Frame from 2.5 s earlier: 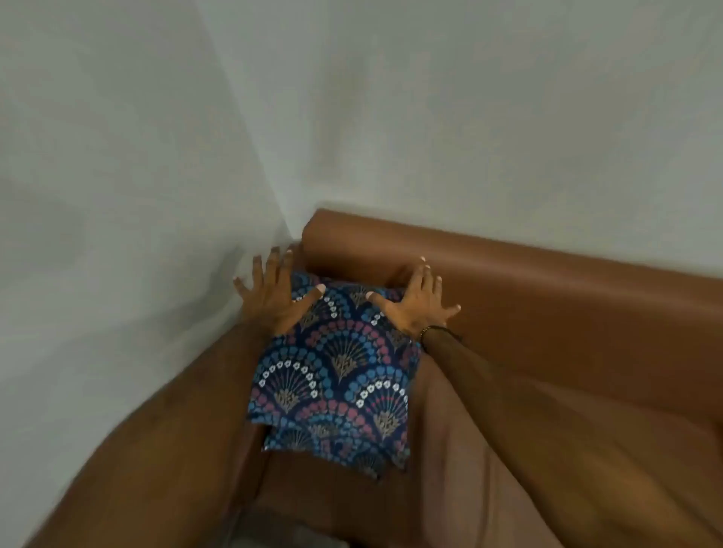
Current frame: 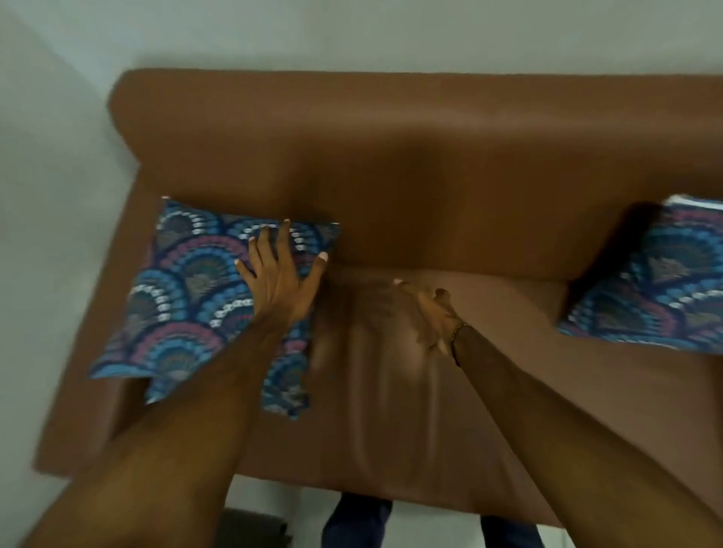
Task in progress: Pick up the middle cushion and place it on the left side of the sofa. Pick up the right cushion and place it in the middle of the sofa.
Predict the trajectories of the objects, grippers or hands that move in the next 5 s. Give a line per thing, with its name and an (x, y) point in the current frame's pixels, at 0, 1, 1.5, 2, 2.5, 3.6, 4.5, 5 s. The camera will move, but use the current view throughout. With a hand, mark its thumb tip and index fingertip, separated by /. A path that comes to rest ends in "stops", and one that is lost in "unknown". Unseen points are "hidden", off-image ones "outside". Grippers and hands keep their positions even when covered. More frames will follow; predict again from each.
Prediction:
blue fan-patterned cushion: (209, 292) (438, 259) (443, 258) (486, 265) (486, 265) (474, 258) (479, 253) (534, 259)
blue fan-patterned cushion: (282, 384) (282, 384) (282, 384) (260, 334) (279, 233) (228, 245) stops
blue fan-patterned cushion: (667, 282) (667, 282) (667, 282) (667, 282) (667, 282) (667, 282) (667, 282) outside
left hand: (313, 256)/(274, 227) (397, 290)/(367, 247) (388, 286)/(356, 257) (232, 291)/(192, 282) (198, 259)/(163, 226) (415, 295)/(374, 251) (496, 323)/(458, 311) (699, 305)/(641, 254)
right hand: (368, 275)/(411, 283) (484, 298)/(513, 265) (455, 299)/(484, 285) (266, 310)/(285, 317) (252, 276)/(293, 246) (513, 297)/(554, 285) (589, 314)/(604, 308) outside

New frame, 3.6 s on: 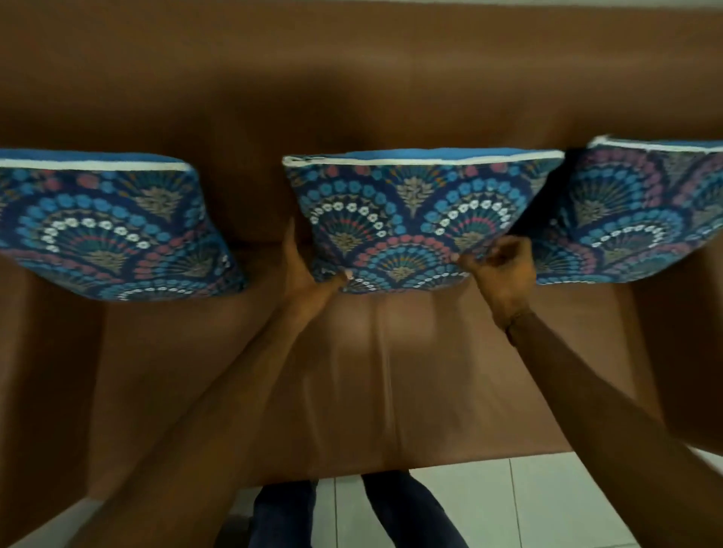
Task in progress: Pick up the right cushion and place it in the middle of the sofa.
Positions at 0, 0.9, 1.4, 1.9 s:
blue fan-patterned cushion: (412, 220) (417, 215) (474, 215) (474, 215)
blue fan-patterned cushion: (633, 215) (633, 215) (601, 207) (601, 207)
left hand: (356, 268)/(304, 225) (441, 286)/(403, 278) (615, 242)/(565, 199) (615, 248)/(573, 201)
right hand: (455, 257)/(492, 240) (525, 264)/(537, 256) (682, 242)/(720, 214) (695, 240)/outside

